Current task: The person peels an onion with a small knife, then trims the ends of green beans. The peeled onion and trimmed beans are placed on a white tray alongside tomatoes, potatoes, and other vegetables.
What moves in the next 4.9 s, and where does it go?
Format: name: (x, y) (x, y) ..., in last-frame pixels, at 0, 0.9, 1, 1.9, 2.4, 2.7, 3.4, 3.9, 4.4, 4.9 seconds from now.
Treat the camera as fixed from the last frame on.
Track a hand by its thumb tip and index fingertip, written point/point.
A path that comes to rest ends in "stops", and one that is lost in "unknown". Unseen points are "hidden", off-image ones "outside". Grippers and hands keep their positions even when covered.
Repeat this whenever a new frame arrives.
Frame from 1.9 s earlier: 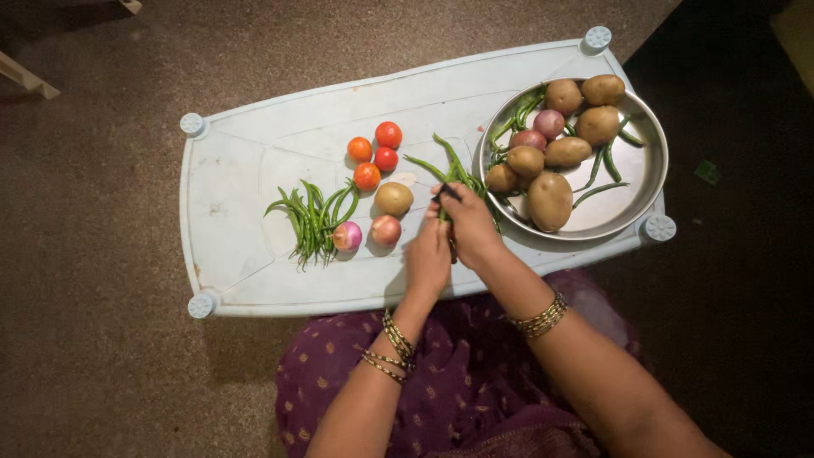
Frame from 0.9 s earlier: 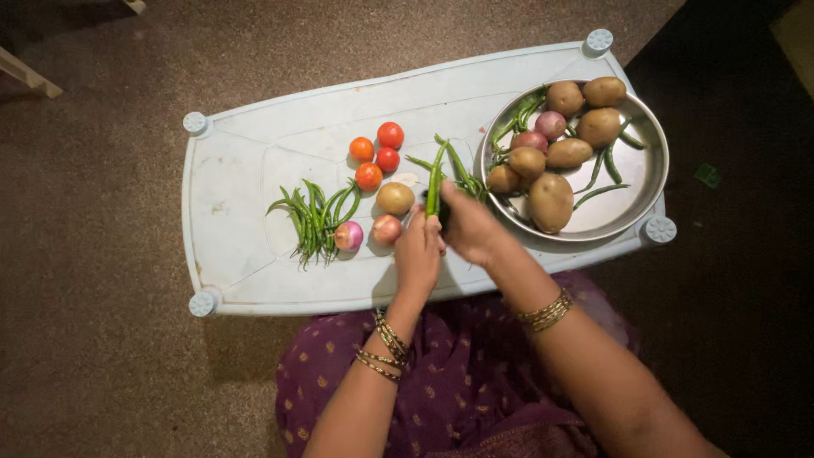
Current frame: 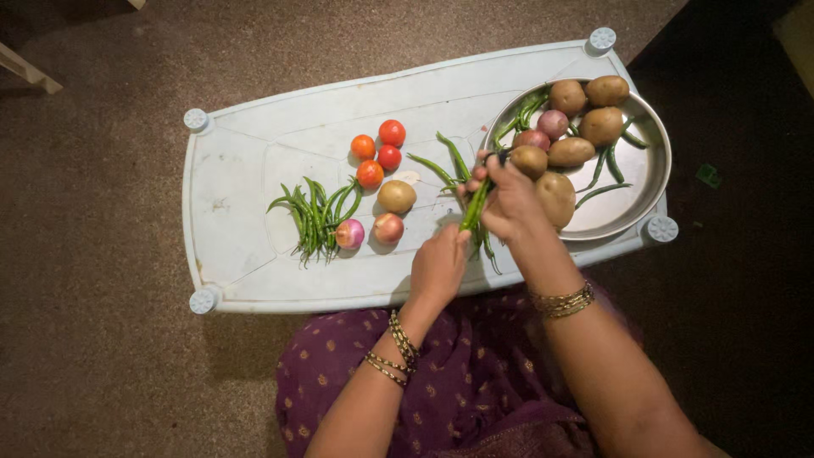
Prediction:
small black cloth: (499, 159) (445, 199) (449, 195) (518, 159) (444, 206) (451, 207) (512, 196) (562, 224) (586, 278) (567, 311)
small bunch of green chilies: (476, 206) (442, 188) (446, 193) (472, 205) (439, 178) (447, 185) (351, 203) (320, 220) hidden hidden
left hand: (466, 231)/(458, 239) (436, 216)/(436, 201) (442, 214)/(445, 212) (461, 230)/(455, 237) (430, 219)/(432, 216) (441, 220)/(440, 225) (353, 233)/(353, 232) (336, 244)/(320, 245) outside outside
right hand: (492, 155)/(483, 158) (438, 200)/(428, 197) (442, 196)/(434, 191) (523, 145)/(515, 139) (436, 196)/(423, 201) (443, 192)/(435, 190) (518, 174)/(512, 168) (570, 203)/(562, 195) (579, 264)/(574, 255) (553, 304)/(544, 296)

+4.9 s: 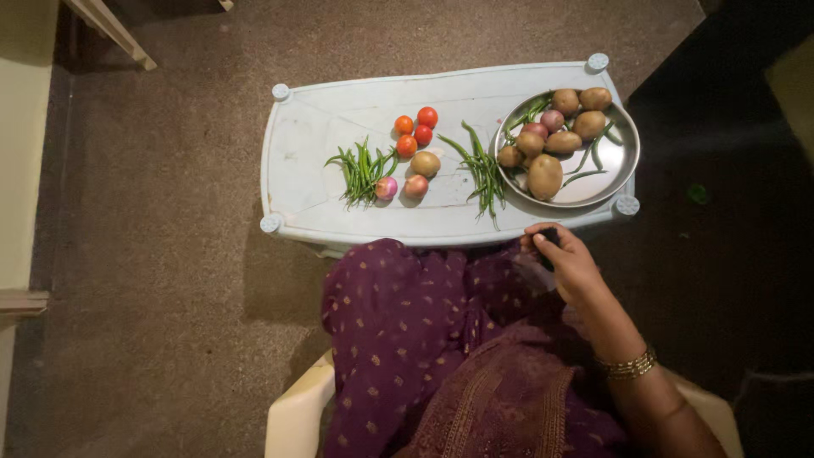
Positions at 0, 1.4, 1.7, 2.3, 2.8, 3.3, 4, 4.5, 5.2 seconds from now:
small black cloth: (547, 246) hidden hidden hidden (462, 147) (529, 134) (488, 154) (481, 160) (460, 173)
pair of long green chilies: (468, 149) (468, 149) (463, 153) (447, 151) (453, 143) (511, 141) (478, 153) (471, 155) (463, 155)
left hand: (369, 435)/(365, 438) (366, 365)/(363, 370) unknown
right hand: (537, 239)/(530, 234) (475, 169)/(474, 168) (475, 164)/(475, 167) (454, 162)/(461, 160) (460, 154)/(467, 150) (509, 134)/(516, 124) (470, 157)/(472, 162) (469, 158)/(470, 167) (455, 171)/(450, 169)

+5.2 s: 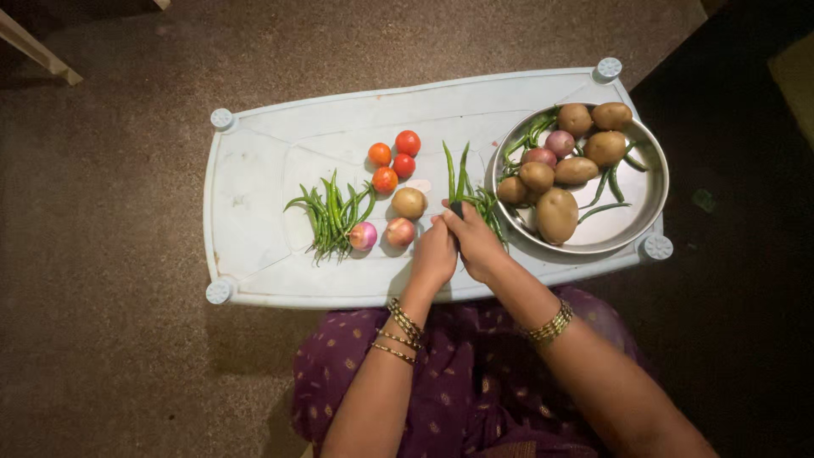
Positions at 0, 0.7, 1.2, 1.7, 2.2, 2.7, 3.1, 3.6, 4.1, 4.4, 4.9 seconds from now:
small black cloth: (457, 211) (491, 176) (499, 189) (461, 207) (455, 205) (495, 174) (475, 183) (451, 199) (480, 177) (513, 168) (443, 210)
pair of long green chilies: (457, 182) (482, 211) (464, 196) (437, 183) (451, 193) (484, 219) (446, 188) (454, 194) (475, 217) (484, 218) (435, 184)
left hand: (452, 223)/(452, 223) (477, 248)/(466, 250) (455, 229)/(451, 238) (440, 217)/(447, 229) (457, 232)/(449, 236) (477, 254)/(465, 258) (447, 227)/(449, 238) (454, 239)/(450, 232) (471, 251)/(460, 256) (470, 254)/(461, 259) (438, 226)/(437, 224)
right hand: (451, 211)/(444, 205) (481, 176)/(474, 173) (518, 163)/(499, 164) (464, 186)/(456, 189) (446, 202)/(441, 197) (486, 170)/(480, 168) (474, 180)/(469, 172) (447, 206)/(437, 199) (470, 182)/(463, 176) (512, 153)/(508, 152) (432, 205)/(425, 208)

